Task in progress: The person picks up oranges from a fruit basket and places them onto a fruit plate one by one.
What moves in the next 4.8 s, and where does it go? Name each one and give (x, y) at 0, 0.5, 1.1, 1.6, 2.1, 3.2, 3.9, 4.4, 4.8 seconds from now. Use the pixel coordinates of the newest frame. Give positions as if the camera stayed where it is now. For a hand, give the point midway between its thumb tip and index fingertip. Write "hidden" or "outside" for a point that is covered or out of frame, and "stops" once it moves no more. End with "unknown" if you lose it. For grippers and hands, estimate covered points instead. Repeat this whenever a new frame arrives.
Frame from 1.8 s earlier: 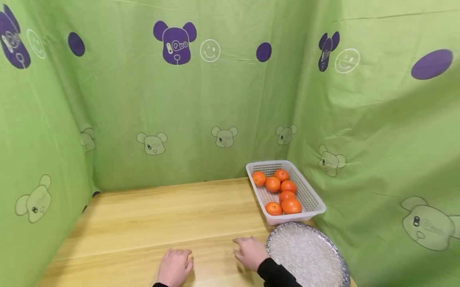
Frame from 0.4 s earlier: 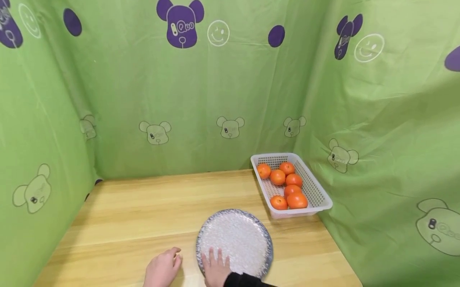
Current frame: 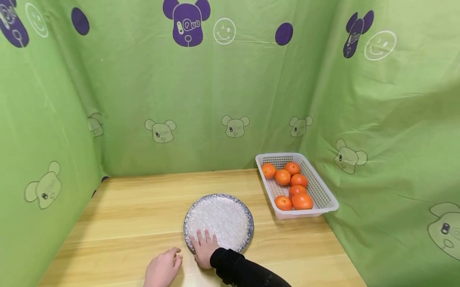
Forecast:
white plastic basket: (295, 185) (295, 185) (295, 185) (295, 186) (304, 211) (308, 218) stops
orange: (303, 202) (303, 202) (303, 202) (303, 202) (314, 233) (314, 240) (253, 228) (214, 249) (208, 237)
orange: (283, 203) (283, 203) (283, 203) (283, 203) (291, 235) (294, 245) stops
orange: (269, 171) (269, 171) (269, 171) (269, 171) (272, 190) (274, 198) stops
orange: (282, 177) (282, 177) (282, 177) (282, 177) (289, 199) (292, 206) stops
orange: (298, 191) (298, 191) (298, 191) (298, 191) (308, 218) (309, 229) stops
orange: (299, 181) (299, 181) (299, 181) (299, 181) (308, 203) (311, 212) stops
left hand: (183, 253) (186, 251) (181, 250) (178, 254) (181, 256) (180, 255) (206, 240) (221, 239) (213, 231)
right hand: (195, 246) (194, 250) (268, 204) (283, 215) (291, 248) (310, 239) (249, 226) (212, 244) (228, 248)

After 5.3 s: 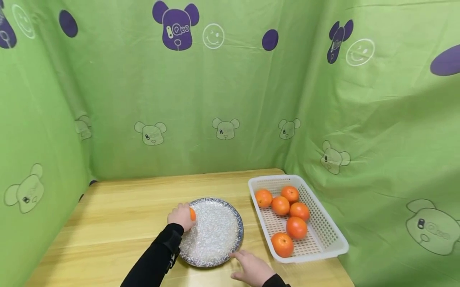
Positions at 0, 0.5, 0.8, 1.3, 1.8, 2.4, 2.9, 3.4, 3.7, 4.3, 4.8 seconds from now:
orange: (282, 245) (282, 245) (282, 245) (282, 245) (282, 245) (281, 244) (250, 206) (240, 256) (231, 251) (204, 246) (184, 225)
left hand: (194, 213) (191, 210) (184, 223) (183, 268) (185, 264) (184, 262) (191, 257) (191, 261) (203, 251) (211, 241) (191, 223)
right hand: (232, 265) (232, 265) (233, 261) (234, 261) (272, 227) (280, 243) (249, 208) (239, 256) (229, 250) (212, 250) (225, 259)

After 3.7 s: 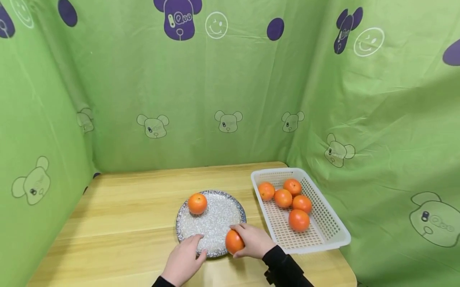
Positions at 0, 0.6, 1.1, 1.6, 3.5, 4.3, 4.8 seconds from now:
orange: (235, 242) (210, 236) (188, 217) stops
orange: (266, 191) (266, 191) (266, 191) (266, 191) hidden hidden (239, 239)
left hand: (208, 242) (216, 233) (195, 215) (194, 214) (183, 248) (193, 244) (197, 247)
right hand: (233, 241) (217, 241) (229, 249) (233, 246) unknown

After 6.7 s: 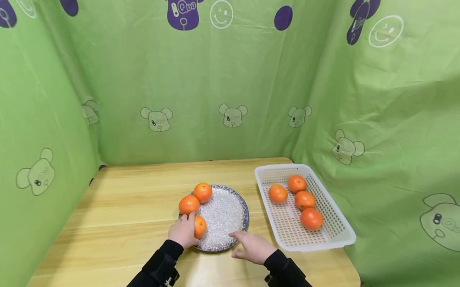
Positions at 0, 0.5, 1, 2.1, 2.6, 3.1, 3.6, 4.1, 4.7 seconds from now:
orange: (277, 194) (277, 194) (277, 194) (282, 200) (269, 185) (248, 233) (230, 248) (218, 247) (213, 232)
left hand: (199, 226) (184, 216) (178, 241) (173, 246) (186, 238) (192, 243) (215, 241) (227, 243) (223, 232)
right hand: (232, 244) (235, 241) (237, 240) (280, 199) (267, 186) (245, 232) (228, 245) (220, 245) (232, 248)

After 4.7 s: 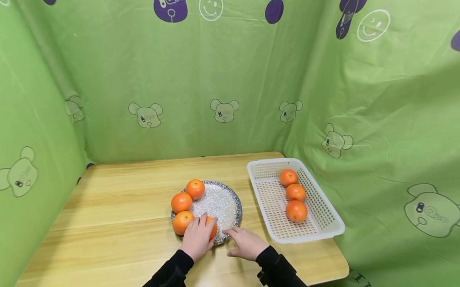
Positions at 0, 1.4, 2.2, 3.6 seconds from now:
orange: (297, 211) (297, 211) (297, 211) (257, 167)
left hand: (217, 228) (173, 238) stops
right hand: (227, 242) (233, 239) (282, 194) (255, 167)

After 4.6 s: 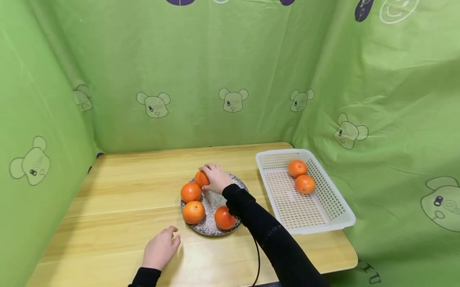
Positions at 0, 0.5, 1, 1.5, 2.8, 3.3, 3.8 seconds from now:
orange: (204, 180) (206, 186) (209, 191) (211, 191) stops
right hand: (203, 178) (203, 186) (206, 192) (208, 187) unknown

